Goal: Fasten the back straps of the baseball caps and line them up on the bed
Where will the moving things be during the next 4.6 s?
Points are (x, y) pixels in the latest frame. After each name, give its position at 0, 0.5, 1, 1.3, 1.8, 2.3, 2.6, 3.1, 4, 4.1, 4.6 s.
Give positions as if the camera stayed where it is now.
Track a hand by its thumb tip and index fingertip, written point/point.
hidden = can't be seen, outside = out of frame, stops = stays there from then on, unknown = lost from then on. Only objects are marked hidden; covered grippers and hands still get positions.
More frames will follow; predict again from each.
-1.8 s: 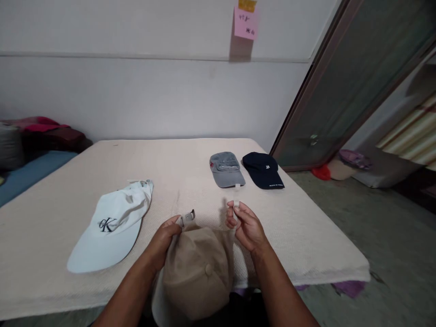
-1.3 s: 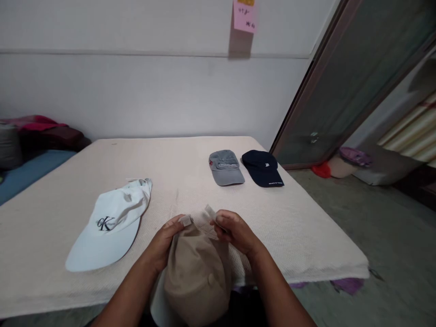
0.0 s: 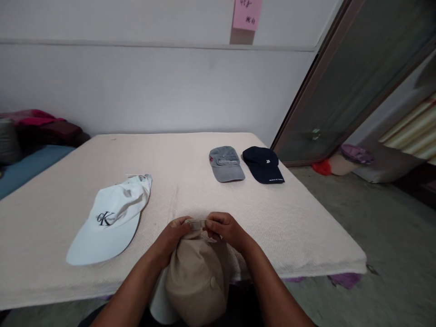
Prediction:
left hand: (197, 225)/(197, 227) (196, 224)/(196, 226) (197, 224)/(201, 224) (197, 223)/(199, 225) (198, 226)/(198, 226) (199, 227)/(200, 228) (198, 228)/(198, 229) (195, 225)/(202, 226) (198, 226)/(206, 226) stops
right hand: (206, 221)/(205, 231) (204, 225)/(207, 230) (205, 218)/(206, 226) (202, 222)/(205, 229) (202, 225)/(207, 230) (201, 227)/(206, 231) (202, 226)/(206, 233) (201, 224)/(199, 222) stops

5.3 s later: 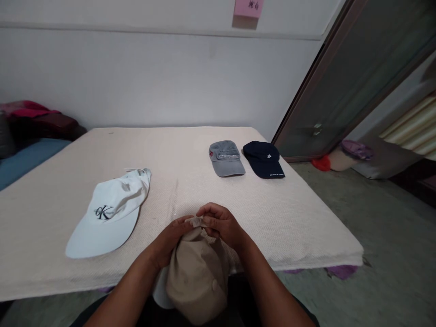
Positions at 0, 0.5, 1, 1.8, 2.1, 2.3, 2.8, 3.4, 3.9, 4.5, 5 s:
beige baseball cap: (196, 271) (196, 270) (195, 271) (196, 269) (195, 270) (195, 271) (185, 277) (190, 283) (203, 283) (201, 280) (200, 279)
left hand: (198, 222)/(206, 221) (197, 221)/(202, 221) (198, 222)/(203, 223) (194, 219)/(196, 221) (196, 221)/(198, 225) (197, 222)/(198, 226) (188, 225)/(194, 231) (201, 233)/(200, 236) (214, 233)/(210, 237) (213, 234)/(208, 236) (211, 230)/(206, 236)
right hand: (204, 218)/(200, 216) (203, 216)/(202, 212) (202, 219)/(203, 216) (204, 216)/(207, 221) (202, 218)/(205, 222) (201, 220)/(206, 223) (194, 224)/(198, 226) (204, 224)/(206, 227) (216, 229)/(218, 229) (214, 224)/(217, 225) (214, 227)/(216, 227)

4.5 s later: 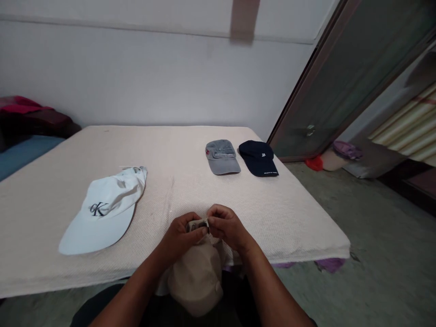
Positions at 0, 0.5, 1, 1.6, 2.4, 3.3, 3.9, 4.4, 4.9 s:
left hand: (207, 228)/(202, 230) (205, 224)/(201, 230) (203, 220)/(203, 229) (200, 219)/(199, 223) (201, 218)/(204, 223) (202, 219)/(210, 223) (196, 216)/(198, 223) (198, 224)/(196, 225) (202, 226)/(195, 228)
right hand: (208, 218)/(211, 220) (208, 222)/(210, 221) (206, 217)/(205, 216) (208, 212)/(212, 214) (207, 216)/(211, 220) (205, 209)/(204, 217) (207, 219)/(206, 218) (206, 220)/(204, 214) (206, 221)/(204, 215)

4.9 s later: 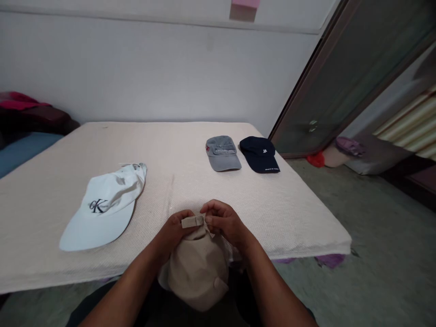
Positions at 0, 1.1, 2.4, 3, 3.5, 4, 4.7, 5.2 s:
beige baseball cap: (198, 263) (199, 264) (198, 267) (198, 268) (198, 267) (198, 266) (195, 245) (212, 241)
left hand: (202, 223)/(195, 225) (201, 222)/(195, 225) (203, 226)/(201, 227) (203, 224)/(204, 225) (201, 221)/(204, 227) (201, 221)/(206, 225) (170, 201)/(175, 203) (189, 203)/(195, 208)
right hand: (206, 218)/(204, 212) (204, 217)/(200, 213) (199, 219)/(200, 212) (198, 220)/(199, 214) (199, 218)/(199, 214) (200, 216)/(200, 213) (210, 217)/(210, 220) (235, 194)/(233, 196)

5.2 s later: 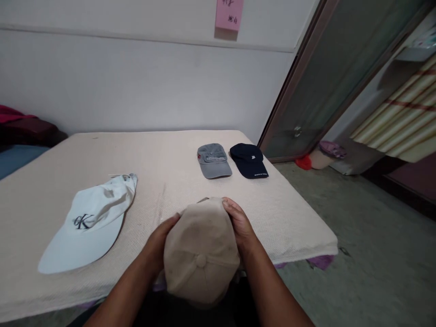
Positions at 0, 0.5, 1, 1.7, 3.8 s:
beige baseball cap: (201, 252) (171, 235) (154, 216) (166, 173) (180, 163)
left hand: (178, 214)/(185, 218) (131, 202)/(139, 195) (109, 203)/(115, 190) (132, 200)/(142, 198) (84, 220)/(75, 218)
right hand: (223, 203)/(222, 204) (210, 223)/(205, 221) (194, 226)/(192, 224) (189, 182)/(194, 183) (147, 224)/(150, 225)

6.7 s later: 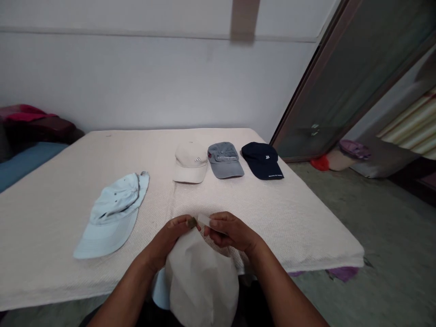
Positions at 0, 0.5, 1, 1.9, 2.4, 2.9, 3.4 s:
left hand: (195, 221)/(198, 228) (197, 224)/(199, 230) (201, 227)/(201, 234) (201, 232)/(201, 242) (199, 228)/(200, 236) (197, 235)/(198, 233) (199, 237)/(201, 232)
right hand: (210, 220)/(206, 233) (208, 224)/(207, 235) (207, 228)/(206, 236) (205, 235)/(207, 239) (206, 230)/(204, 229) (208, 227)/(209, 227) (207, 230)/(203, 224)

